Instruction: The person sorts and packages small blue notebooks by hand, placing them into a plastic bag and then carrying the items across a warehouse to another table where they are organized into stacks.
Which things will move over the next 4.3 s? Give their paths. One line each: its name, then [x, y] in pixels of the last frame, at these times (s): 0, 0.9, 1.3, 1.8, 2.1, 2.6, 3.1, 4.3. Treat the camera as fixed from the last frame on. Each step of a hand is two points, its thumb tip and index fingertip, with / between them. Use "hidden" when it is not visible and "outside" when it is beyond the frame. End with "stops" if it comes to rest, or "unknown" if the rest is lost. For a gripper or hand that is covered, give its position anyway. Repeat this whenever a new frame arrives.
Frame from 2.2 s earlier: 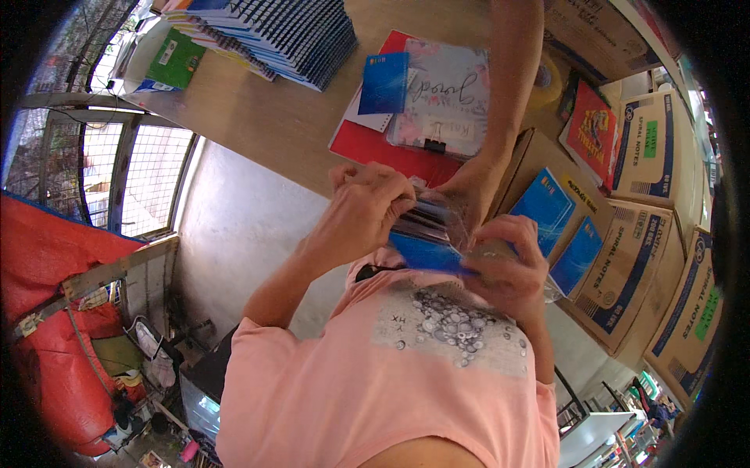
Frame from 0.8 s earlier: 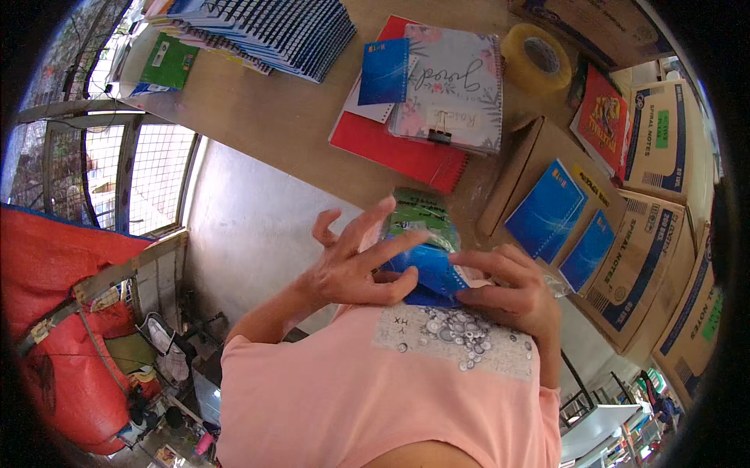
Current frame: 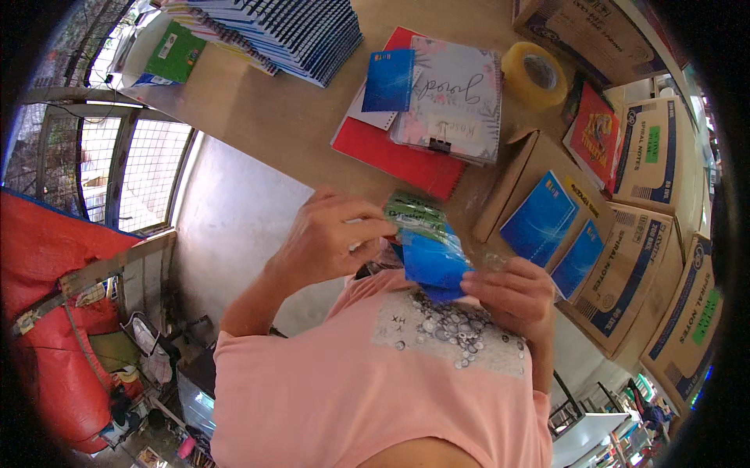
clear plastic bag of notebook covers: [416, 222] [413, 234] [413, 234] [413, 234] [413, 234] [424, 230] [426, 214] [428, 206]
small blue notebook cover: [431, 260] [424, 153] [390, 98] [444, 134] stops
small blue notebook cover: [445, 289] [522, 192] [535, 139] [473, 95] stops
left hand: [375, 243]/[390, 232] [389, 117]/[400, 102] [343, 77]/[340, 56] [440, 108]/[439, 67] [434, 154]/[440, 124] [402, 248]/[416, 238] [413, 224]/[427, 194] [421, 287]/[411, 229]
right hand: [480, 300]/[469, 283] [547, 226]/[553, 214] [559, 199]/[569, 176] [510, 134]/[497, 113] [511, 155]/[500, 137] [457, 261]/[454, 244] [451, 230]/[450, 214] [451, 217]/[449, 201]

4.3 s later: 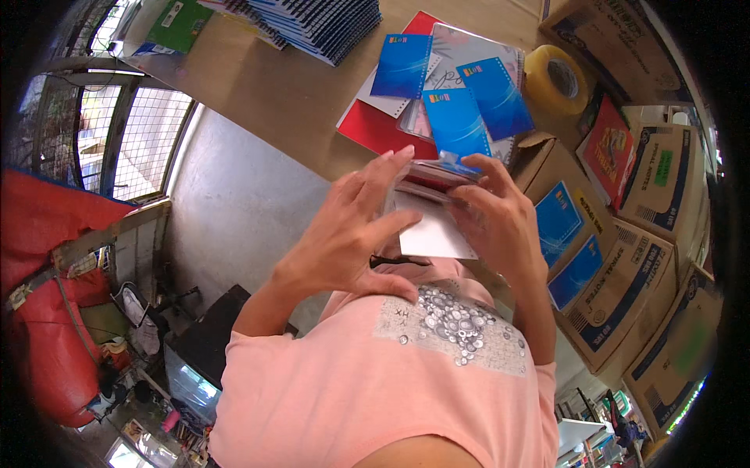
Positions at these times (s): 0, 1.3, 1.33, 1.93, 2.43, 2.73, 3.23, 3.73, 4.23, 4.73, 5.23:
clear plastic bag of notebook covers: [434, 205] [430, 229] [430, 229] [427, 229] [433, 226] [429, 225] [422, 217] [427, 227] [440, 210] stops
small blue notebook cover: hidden hidden hidden hidden [460, 212] [474, 224] [463, 282] [460, 229] [456, 205] [456, 198] hidden
left hand: [419, 290]/[414, 227] [405, 262]/[419, 264] [406, 262]/[418, 264] [406, 261]/[416, 253] [402, 255]/[410, 246] [408, 270]/[411, 247] [402, 271]/[399, 246] [395, 268]/[401, 245] [405, 255]/[416, 230] [396, 251]/[420, 227] [402, 238]/[411, 217]
right hand: [456, 218]/[456, 201] [465, 257]/[459, 232] [464, 259]/[460, 232] [457, 232]/[460, 226] [496, 231]/[504, 226] [507, 243]/[515, 231] [505, 331]/[501, 303] [512, 254]/[515, 240] [477, 236]/[481, 217] [464, 243]/[468, 223] [477, 260]/[478, 246]

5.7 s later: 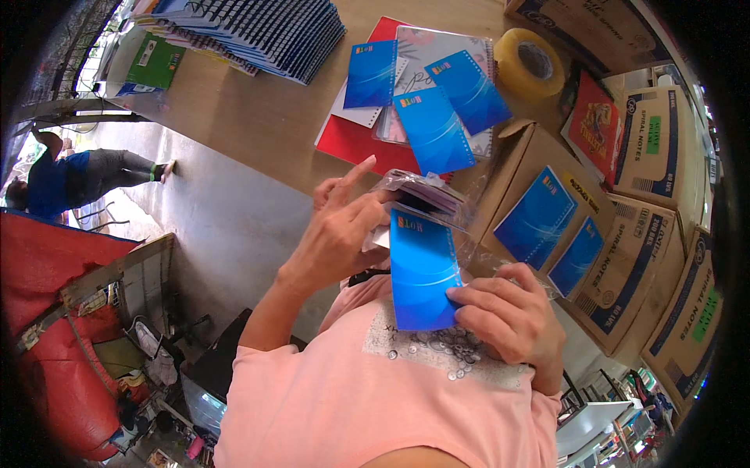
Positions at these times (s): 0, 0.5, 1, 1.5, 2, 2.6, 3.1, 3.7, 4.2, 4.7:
left hand: [383, 248]/[384, 223] [386, 248]/[382, 218] [390, 256]/[401, 232] [385, 268]/[390, 239] [382, 269]/[386, 249] [390, 263]/[395, 236] [383, 271]/[398, 253] [382, 266]/[390, 245] [382, 267]/[389, 253] [378, 265]/[384, 253]
right hand: [464, 325]/[463, 316] [452, 288]/[456, 275] [451, 254]/[447, 228] [454, 287]/[449, 276] [437, 245]/[438, 231] [454, 284]/[444, 272] [445, 258]/[451, 234] [450, 277]/[443, 264] [445, 287]/[446, 272] [447, 284]/[441, 272]

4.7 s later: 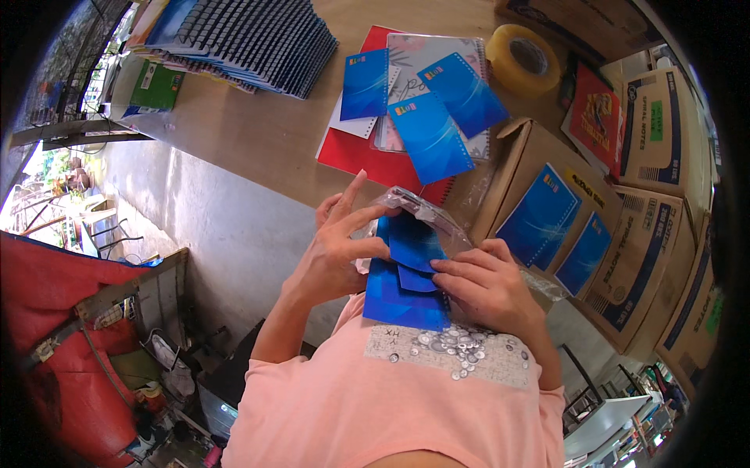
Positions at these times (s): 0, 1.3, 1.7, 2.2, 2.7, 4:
left hand: [383, 273]/[386, 262] [385, 245]/[393, 238] [391, 227]/[406, 208] [389, 266]/[388, 267] [386, 256]/[392, 246] [398, 267]/[405, 260]
right hand: [450, 290]/[443, 279] [452, 239]/[436, 215] [463, 216]/[447, 192] [454, 241]/[446, 223] [451, 231]/[448, 214] [450, 234]/[448, 218]

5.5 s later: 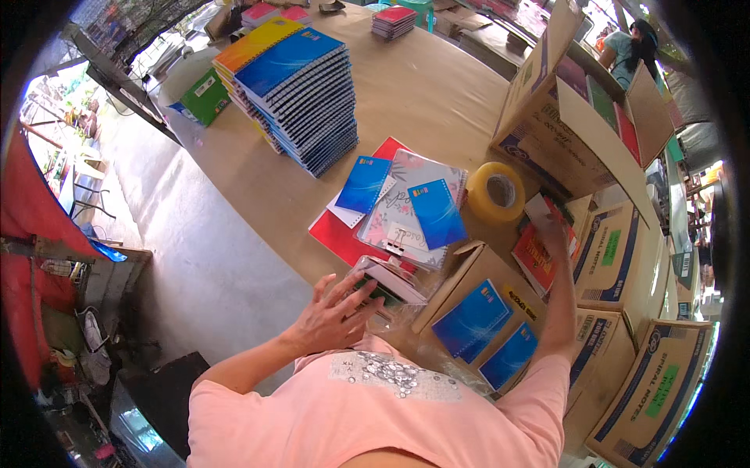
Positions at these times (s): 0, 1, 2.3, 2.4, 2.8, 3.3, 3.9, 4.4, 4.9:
clear plastic bag of notebook covers: [389, 289] [391, 291] [398, 289] [401, 290] [400, 287] [389, 294] [380, 299] [380, 299] [371, 309]
small blue notebook cover: [541, 213] [461, 220] [475, 188] [475, 188] [475, 184] [472, 198] stops
left hand: [359, 324]/[378, 302] [359, 317]/[378, 301] [372, 313]/[391, 298] [372, 313]/[391, 297] [371, 315]/[390, 294] [362, 324]/[381, 312] [359, 336]/[373, 317] [353, 332]/[364, 316] [338, 340]/[348, 335]
right hand: [542, 230]/[550, 206] [451, 226]/[478, 195] [481, 206]/[491, 202] [480, 204]/[488, 200] [479, 200]/[484, 196] [453, 210]/[475, 180] [399, 295]/[396, 269] [406, 304]/[397, 290] [393, 312]/[391, 297]

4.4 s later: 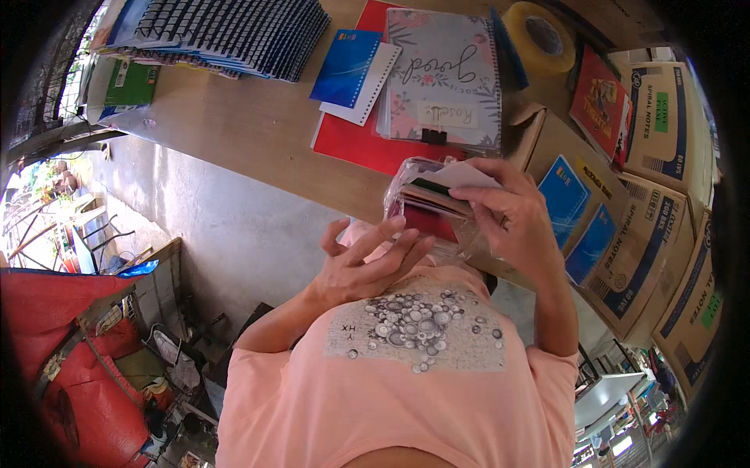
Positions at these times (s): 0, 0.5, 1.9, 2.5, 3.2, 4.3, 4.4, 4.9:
clear plastic bag of notebook covers: [436, 205] [429, 219] [387, 85] [423, 19] stops
small blue notebook cover: [562, 199] [562, 199] [562, 199] [545, 211] [494, 269] [371, 210] [384, 209] [389, 211]
small blue notebook cover: hidden hidden [573, 220] [573, 220] [573, 220] [549, 205] stops
left hand: [415, 259]/[425, 239] [399, 270]/[410, 263] [403, 85]/[377, 49] [524, 150]/[528, 81] [466, 222]/[470, 207] [355, 205]/[348, 184] [366, 206]/[362, 181] [373, 203]/[365, 175]
right hand: [475, 209]/[460, 194] [462, 226]/[455, 206] [577, 245]/[594, 228] [539, 211]/[589, 201] [485, 309]/[491, 304] [563, 208]/[588, 160] [560, 210]/[583, 164] [556, 216]/[578, 177]

